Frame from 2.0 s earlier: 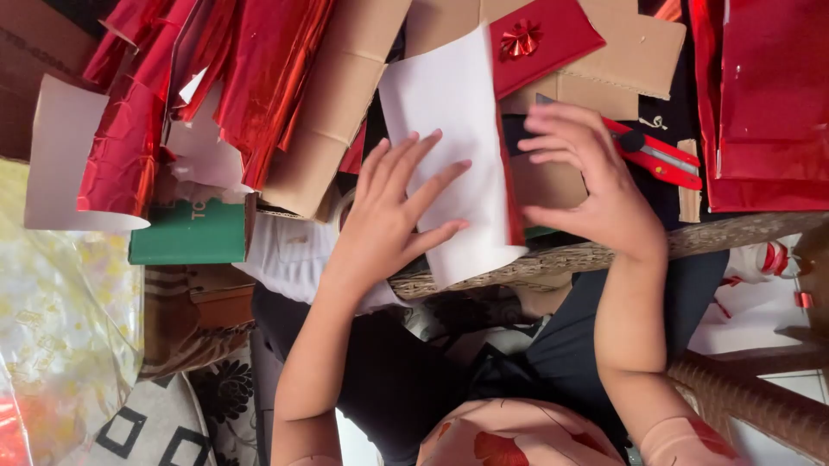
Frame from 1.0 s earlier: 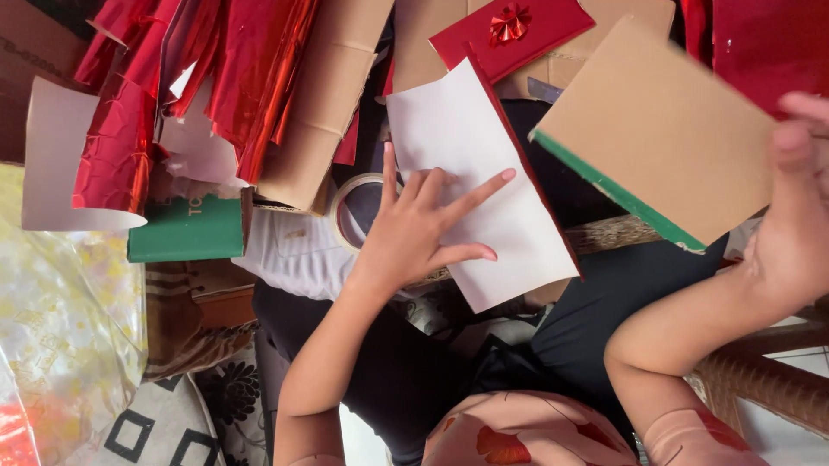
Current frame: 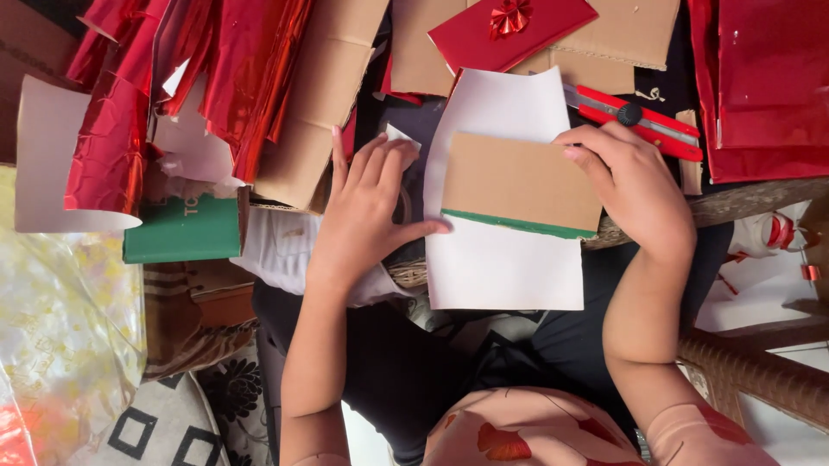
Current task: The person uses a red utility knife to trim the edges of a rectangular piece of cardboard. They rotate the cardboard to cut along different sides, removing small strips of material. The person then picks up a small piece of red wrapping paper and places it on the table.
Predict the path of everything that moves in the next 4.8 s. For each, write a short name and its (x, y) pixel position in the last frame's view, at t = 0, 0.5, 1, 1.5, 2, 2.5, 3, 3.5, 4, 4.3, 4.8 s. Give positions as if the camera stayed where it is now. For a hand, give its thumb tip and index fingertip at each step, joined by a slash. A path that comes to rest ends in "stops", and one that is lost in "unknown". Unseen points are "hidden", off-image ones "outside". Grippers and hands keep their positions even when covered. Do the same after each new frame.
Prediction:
small cardboard rectangle with green edge: (522, 185) (500, 185) (494, 177) (480, 173) (489, 172) (489, 171) (492, 169) (482, 133) (474, 118) (475, 110) (586, 127)
small red wrapping paper sheet with white back: (505, 189) (497, 196) (479, 169) (476, 160) (486, 159) (483, 157) (488, 154) (476, 138) (457, 126) (455, 125) (474, 143)
left hand: (455, 231)/(412, 158) (441, 204)/(435, 146) (416, 168)/(422, 135) (424, 174)/(426, 128) (424, 188)/(420, 126) (424, 183)/(356, 84) (421, 182)/(411, 127) (422, 175)/(422, 140) (416, 171)/(412, 137) (417, 171)/(365, 106) (419, 174)/(426, 134)
right hand: (573, 149)/(562, 144) (535, 136)/(523, 125) (541, 159)/(538, 98) (537, 164)/(557, 73) (551, 155)/(564, 90) (550, 153)/(562, 100) (552, 150)/(563, 111) (544, 194)/(566, 94) (547, 159)/(560, 112) (545, 137)/(580, 102) (660, 129)/(681, 112)

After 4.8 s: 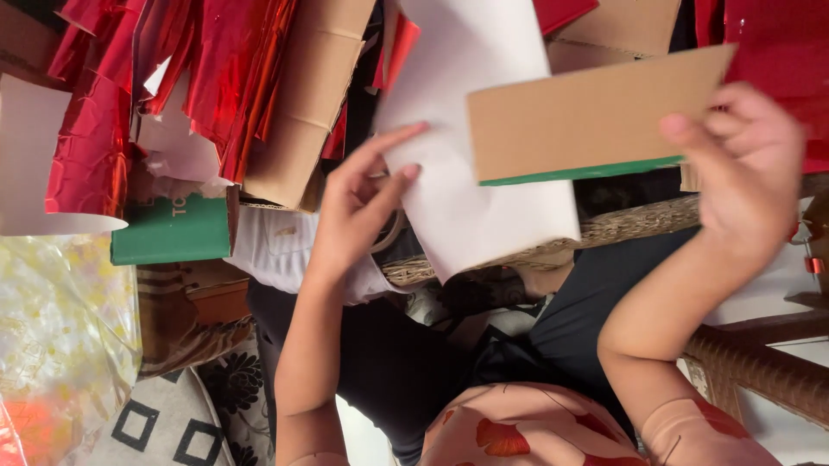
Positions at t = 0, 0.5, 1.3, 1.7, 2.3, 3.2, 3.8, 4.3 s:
small cardboard rectangle with green edge: (589, 119) (561, 209) (510, 185) (518, 182) (526, 189) stops
small red wrapping paper sheet with white back: (473, 136) (311, 37) (396, 78) stops
red utility knife: (676, 122) (676, 122) (592, 70) (556, 156) (549, 153) (559, 169) (575, 186) (595, 210)
left hand: (415, 170)/(422, 129) (418, 175)/(339, 82) (539, 249)/(479, 125) (557, 238)/(515, 138) (566, 212)/(521, 123) (569, 204)/(522, 116) (554, 182)/(524, 115) (552, 182)/(523, 116)
right hand: (666, 121)/(688, 104) (596, 158)/(590, 147) (609, 96)/(618, 59) (600, 171)/(579, 175) (590, 171)/(566, 116) (585, 180)/(563, 122) (597, 196)/(570, 142) (613, 220)/(584, 164)

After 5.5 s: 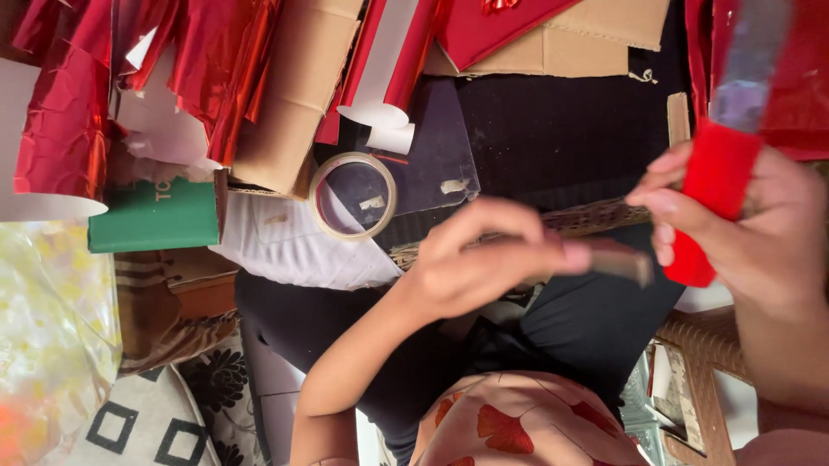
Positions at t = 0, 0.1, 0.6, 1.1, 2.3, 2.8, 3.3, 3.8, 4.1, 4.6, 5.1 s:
small cardboard rectangle with green edge: (598, 259) (543, 197) (503, 154) (511, 162) (505, 166) stops
red utility knife: (720, 162) (744, 167) (646, 216) (580, 156) (573, 146) (571, 155) (576, 174) (578, 195) (580, 201) (590, 224) (599, 239)
left hand: (553, 263)/(567, 244) (568, 302)/(578, 299) (566, 224)/(548, 196) (536, 158)/(501, 97) (520, 151)/(492, 93) (520, 152)/(492, 93) (518, 156)/(490, 97) (515, 153)/(490, 97) stops
right hand: (647, 200)/(656, 173) (692, 188)/(674, 173) (646, 233)/(620, 160) (583, 171)/(551, 123) (561, 138)/(526, 93) (566, 148)/(528, 100) (568, 167)/(535, 116) (581, 197)/(543, 135) (582, 203)/(547, 140) (596, 232)/(560, 162) (611, 253)/(572, 179)

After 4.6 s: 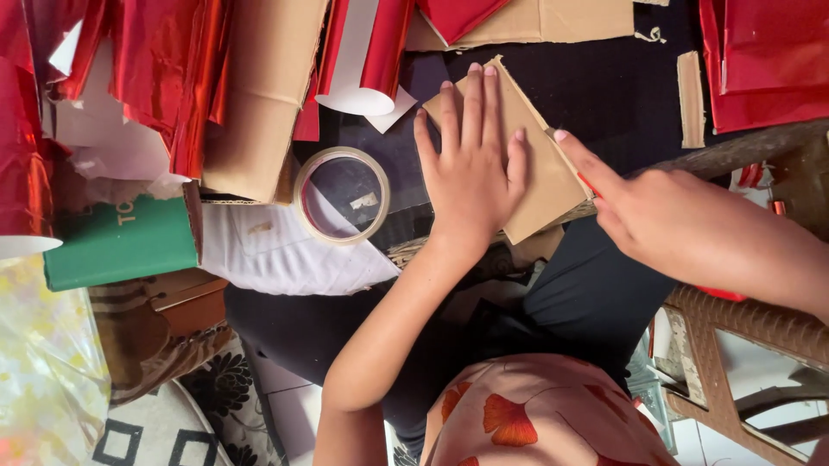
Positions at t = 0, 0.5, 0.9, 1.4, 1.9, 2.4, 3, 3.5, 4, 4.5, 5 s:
small cardboard rectangle with green edge: (505, 150) (508, 148) (508, 148) (507, 148) (507, 149) (496, 136) (494, 136) (497, 136) (496, 139) (501, 141) (530, 145)
red utility knife: (606, 202) (618, 219) (628, 244) (628, 244) (635, 256) (624, 200) (567, 151) (592, 187) (623, 230) (745, 197) (668, 129)
left hand: (518, 129)/(487, 68) (518, 127)/(490, 64) (518, 126)/(490, 66) (518, 125)/(490, 66) (518, 127)/(489, 65) (522, 121)/(475, 65) (520, 119)/(488, 61) (520, 117)/(487, 61) (520, 119)/(488, 63) (550, 140)/(482, 61) (518, 138)/(436, 57)
right hand: (613, 210)/(569, 136) (632, 233)/(584, 154) (642, 259)/(597, 180) (651, 280)/(608, 197) (648, 284)/(618, 208) (618, 217)/(590, 124) (576, 166)/(535, 93) (607, 203)/(564, 128) (642, 256)/(598, 178) (688, 227)/(686, 212) (593, 174)/(636, 167)

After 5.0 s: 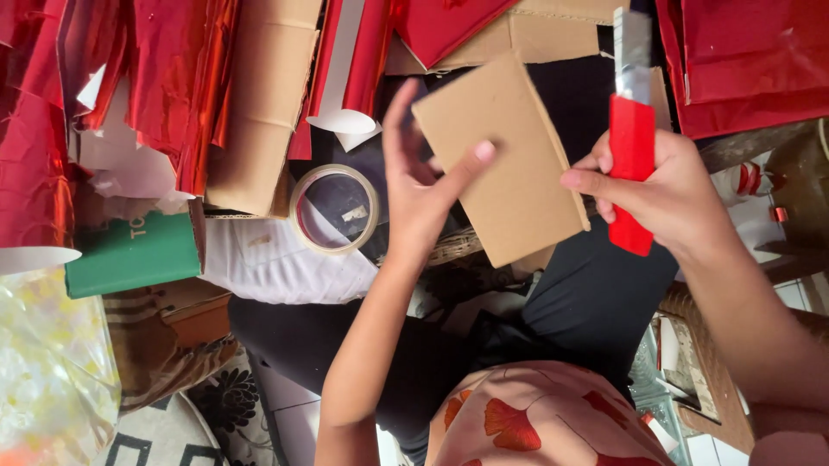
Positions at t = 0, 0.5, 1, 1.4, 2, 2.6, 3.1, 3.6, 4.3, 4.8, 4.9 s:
small cardboard rectangle with green edge: (503, 158) (485, 148) (449, 109) (432, 99) (418, 98) (434, 110) (413, 109) (324, 122) (430, 111) (396, 114) (403, 116)
red utility knife: (632, 140) (614, 130) (590, 146) (601, 157) (554, 198) (550, 208) (546, 218) (537, 225) (538, 184) (541, 224) (548, 231)
left hand: (489, 151)/(415, 83) (508, 208)/(510, 163) (483, 156)/(472, 141) (491, 158)/(454, 133) (476, 152)/(454, 141) (478, 165)/(463, 180) (464, 159)/(455, 177) (388, 144)/(368, 147) (474, 166)/(455, 164) (447, 159)/(438, 163) (453, 164)/(444, 168)
right hand: (568, 183)/(606, 175) (555, 196)/(603, 172) (532, 196)/(564, 184) (564, 173)/(577, 132) (545, 213)/(534, 143) (554, 235)/(532, 162) (548, 240)/(527, 171) (541, 247)/(514, 183) (536, 198)/(526, 133) (543, 249)/(525, 184) (550, 256)/(533, 190)

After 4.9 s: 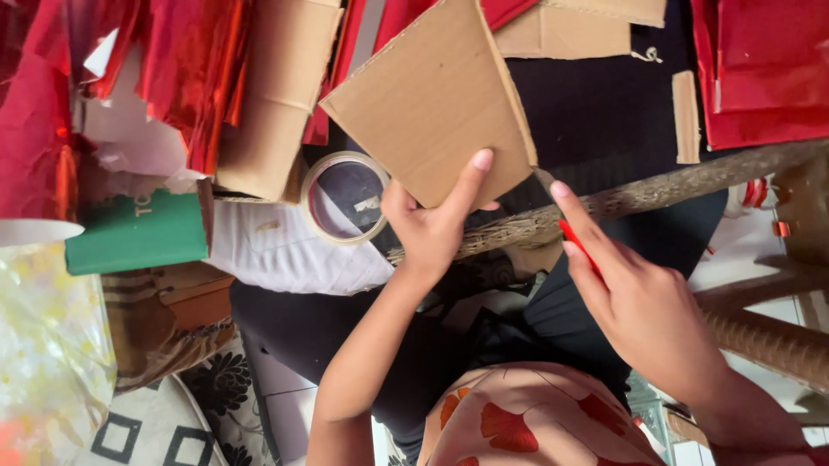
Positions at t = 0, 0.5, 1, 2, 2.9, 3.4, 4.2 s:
small cardboard rectangle with green edge: (434, 106) (449, 105) (469, 114) (420, 106) (488, 153) (488, 158) (451, 149)
red utility knife: (573, 236) (586, 206) (568, 170) (577, 249) (580, 191) (570, 198) (551, 235)
left hand: (483, 160)/(471, 163) (490, 164)/(455, 143) (503, 175)/(473, 162) (452, 151)/(416, 130) (481, 168)/(456, 151) (479, 181)/(454, 159) (444, 172)/(419, 176)
right hand: (572, 262)/(560, 193) (575, 218)/(589, 151) (564, 183)/(564, 115) (577, 276)/(568, 206) (573, 202)/(588, 127) (565, 212)/(573, 145) (548, 255)/(544, 192)

